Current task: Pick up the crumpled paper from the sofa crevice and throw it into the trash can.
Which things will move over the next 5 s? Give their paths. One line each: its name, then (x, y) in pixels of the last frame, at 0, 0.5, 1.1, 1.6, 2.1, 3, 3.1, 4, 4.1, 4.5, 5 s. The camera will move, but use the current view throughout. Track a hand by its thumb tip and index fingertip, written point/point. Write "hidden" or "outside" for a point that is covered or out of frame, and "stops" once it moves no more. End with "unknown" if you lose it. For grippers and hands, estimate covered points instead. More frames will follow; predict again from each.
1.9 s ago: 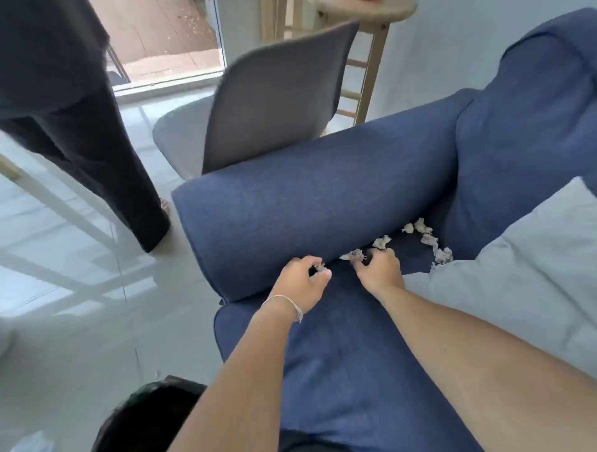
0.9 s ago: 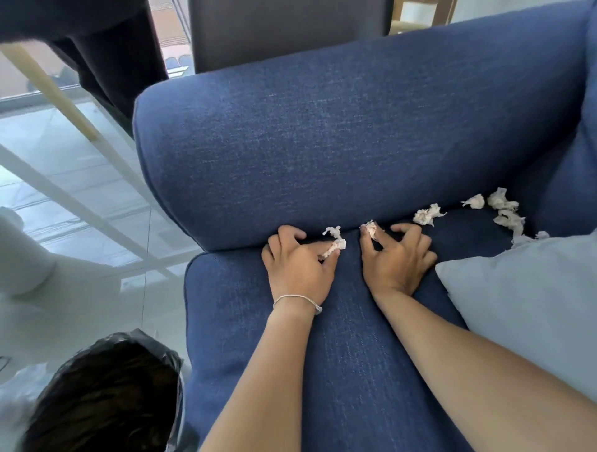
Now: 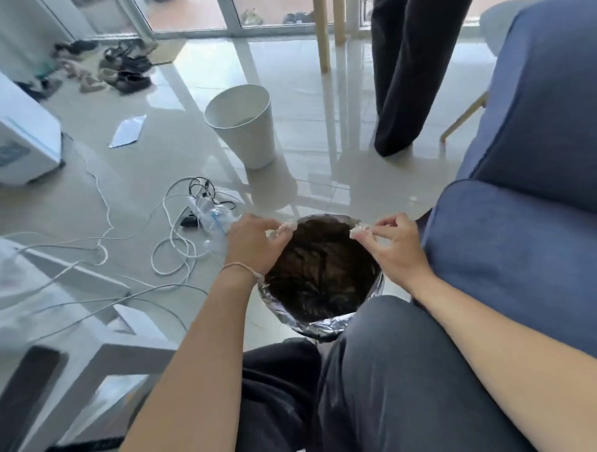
crumpled white paper: (285, 227) (319, 276) hidden hidden hidden hidden hidden hidden hidden hidden hidden
crumpled white paper: (359, 229) (357, 246) (339, 290) stops
small white paper scrap: hidden hidden outside outside outside (366, 197) (338, 195) (293, 234) (292, 257) hidden hidden
tiny white paper scrap: hidden hidden outside outside outside (515, 195) (453, 182) (318, 236) (320, 240) (318, 247) hidden
left hand: (290, 226)/(285, 234) (305, 246)/(297, 224) (340, 219)/(334, 201) outside outside (385, 191)/(377, 194) (344, 195)/(337, 199) (291, 229)/(289, 226) (293, 229)/(291, 226) (296, 229)/(294, 225) (302, 231)/(299, 221)
right hand: (354, 233)/(356, 234) (348, 244)/(351, 239) (444, 215)/(442, 200) outside outside (518, 199)/(517, 207) (456, 185)/(455, 191) (315, 237)/(315, 246) (317, 242)/(318, 250) (315, 249)/(314, 252) (318, 245)/(315, 242)

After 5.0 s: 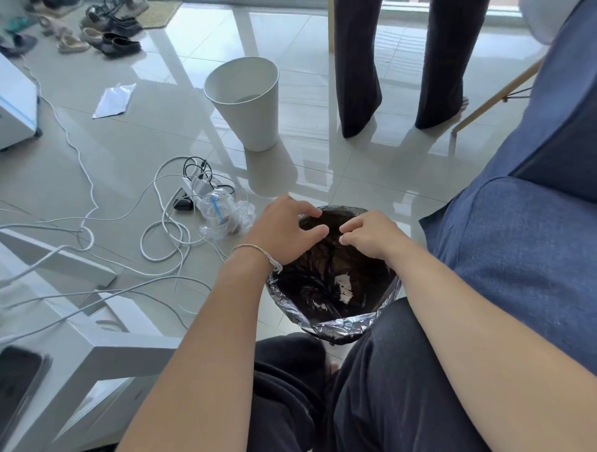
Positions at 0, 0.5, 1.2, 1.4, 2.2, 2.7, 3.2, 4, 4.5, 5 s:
crumpled white paper: outside outside outside outside outside outside (342, 222) (317, 228) (324, 234) (328, 287)
small crumpled white paper: outside outside outside outside outside outside (456, 202) (355, 233) stops
left hand: (327, 225)/(322, 213) (395, 209)/(385, 186) outside outside outside outside (373, 220)/(359, 219) (323, 222)/(317, 222) (331, 234)/(327, 241) (340, 235)/(328, 224)
right hand: (338, 241)/(335, 237) (443, 190)/(429, 186) outside outside outside outside (459, 197)/(450, 199) (356, 226)/(356, 231) stops

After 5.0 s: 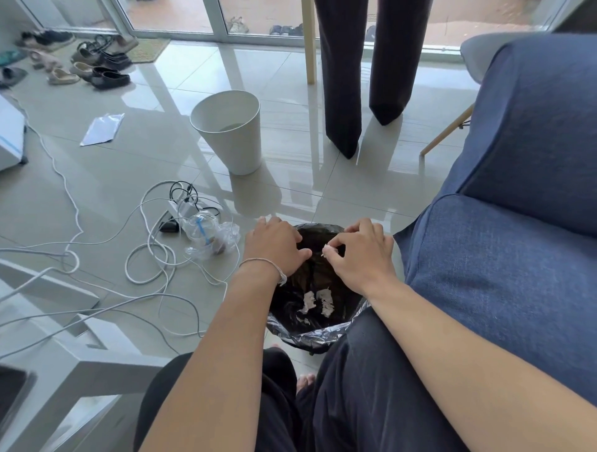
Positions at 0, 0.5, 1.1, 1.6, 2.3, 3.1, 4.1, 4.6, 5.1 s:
left hand: (312, 249)/(302, 239) (310, 245)/(301, 233) (335, 243)/(329, 231) (581, 238)/(578, 226) outside outside outside outside outside
right hand: (324, 243)/(327, 246) (323, 242)/(325, 240) (346, 230)/(341, 227) outside outside outside outside outside outside

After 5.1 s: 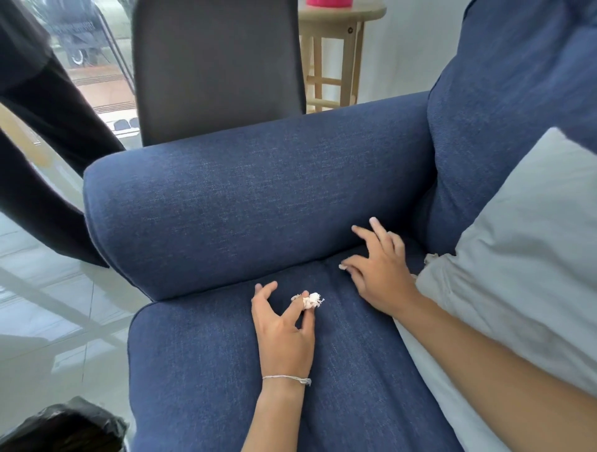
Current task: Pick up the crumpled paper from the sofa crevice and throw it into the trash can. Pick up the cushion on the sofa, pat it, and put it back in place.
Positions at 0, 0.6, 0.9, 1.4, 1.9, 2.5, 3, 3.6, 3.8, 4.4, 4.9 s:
light grey cushion: (527, 280) (527, 280) (527, 280) (527, 280) (527, 280) (527, 280) (527, 280) (533, 329) (524, 328) (233, 246) (250, 242)
crumpled white paper: (312, 300) outside outside outside hidden hidden hidden hidden hidden hidden hidden
tiny white paper scrap: (342, 267) (50, 396) outside outside outside hidden hidden hidden hidden hidden hidden
left hand: (310, 306)/(313, 300) outside outside outside outside outside outside/(71, 419) (468, 377)/(454, 399) (453, 370)/(449, 405) (148, 291)/(114, 278) (208, 223)/(157, 178)
right hand: (349, 267)/(346, 268) (65, 395)/(52, 397) outside outside outside outside (194, 384)/(176, 375) outside (580, 292)/outside (307, 240)/(338, 183) (264, 190)/(271, 143)

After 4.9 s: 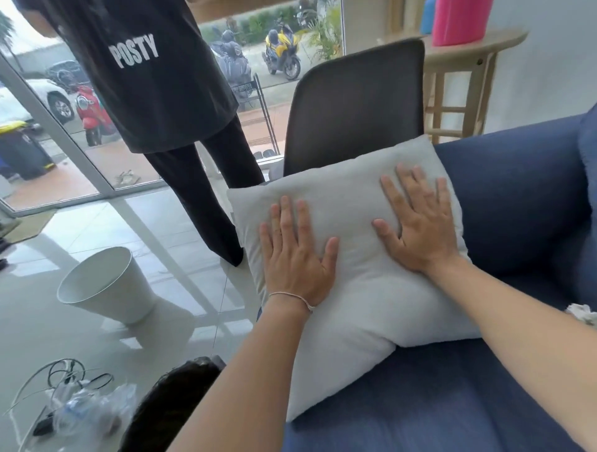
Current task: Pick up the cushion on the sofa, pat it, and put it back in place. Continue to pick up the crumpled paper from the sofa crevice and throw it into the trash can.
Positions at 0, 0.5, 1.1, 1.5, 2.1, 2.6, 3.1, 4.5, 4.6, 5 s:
light grey cushion: (354, 261) (335, 251) stops
crumpled white paper: outside outside outside outside outside outside (566, 427) (393, 392) (299, 395) (57, 436)
crumpled white paper: outside outside outside outside outside outside outside (421, 385) (343, 375) (153, 407)
left hand: (330, 238)/(298, 202) (329, 248)/(300, 215) (446, 326)/(428, 291) outside/(587, 427) outside outside (563, 434)/(562, 418) (402, 393)/(398, 379) (309, 393)/(309, 384) (74, 430)/(73, 433)
right hand: (378, 215)/(387, 176) (371, 229)/(383, 192) outside outside outside outside outside (432, 394)/(429, 385) (348, 382)/(346, 374) (153, 407)/(160, 402)

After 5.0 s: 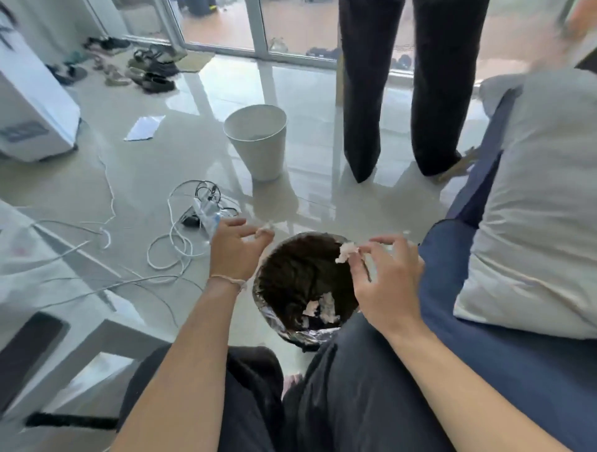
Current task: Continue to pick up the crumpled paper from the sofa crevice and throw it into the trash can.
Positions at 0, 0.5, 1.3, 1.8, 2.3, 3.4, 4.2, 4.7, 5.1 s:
crumpled white paper: (265, 230) (274, 256) (305, 264) (307, 295) (307, 295) (307, 295) (307, 295) hidden hidden
crumpled white paper: (347, 252) (307, 245) (324, 242) (325, 249) (328, 263) (323, 297) (323, 297) hidden hidden
left hand: (278, 233)/(271, 235) (271, 248)/(271, 246) (304, 252)/(294, 252) (296, 241)/(292, 231) (297, 239)/(294, 230) (301, 248)/(297, 237) (343, 249)/(333, 224) (586, 341)/(586, 316) outside
right hand: (354, 252)/(356, 252) (302, 233)/(304, 239) (310, 232)/(318, 242) (312, 238)/(321, 248) (318, 242)/(317, 250) (314, 238)/(316, 241) (346, 236)/(347, 228) outside outside

